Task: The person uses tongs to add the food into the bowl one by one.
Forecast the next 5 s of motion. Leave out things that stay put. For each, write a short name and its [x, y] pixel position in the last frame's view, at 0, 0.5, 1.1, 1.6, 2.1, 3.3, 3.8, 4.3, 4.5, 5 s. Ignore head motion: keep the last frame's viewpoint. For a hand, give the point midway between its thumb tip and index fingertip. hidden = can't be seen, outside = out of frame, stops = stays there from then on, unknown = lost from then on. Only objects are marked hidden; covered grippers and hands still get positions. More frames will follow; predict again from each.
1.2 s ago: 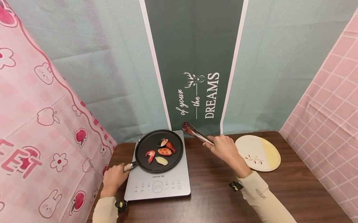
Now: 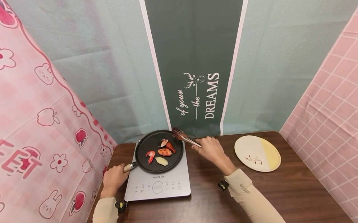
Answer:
metal tongs: [189, 140] [186, 144] [186, 146] [186, 146] [187, 144] [192, 142] [201, 140] [210, 140] [214, 141] [225, 142]
dark red food piece: [177, 134] [175, 138] [175, 141] stops
right hand: [199, 148] [196, 151] [196, 154] [196, 154] [197, 154] [203, 150] [211, 148] [221, 149] [226, 150] [236, 153]

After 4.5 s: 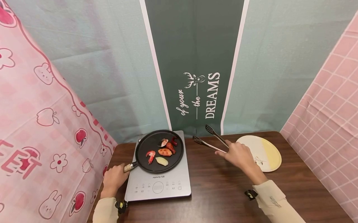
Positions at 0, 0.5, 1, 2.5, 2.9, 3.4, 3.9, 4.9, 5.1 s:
metal tongs: [215, 141] [225, 142] [234, 143] [266, 153] [266, 153] [267, 155] stops
right hand: [226, 151] [237, 153] [244, 153] [281, 161] [281, 162] [281, 164] [281, 166] stops

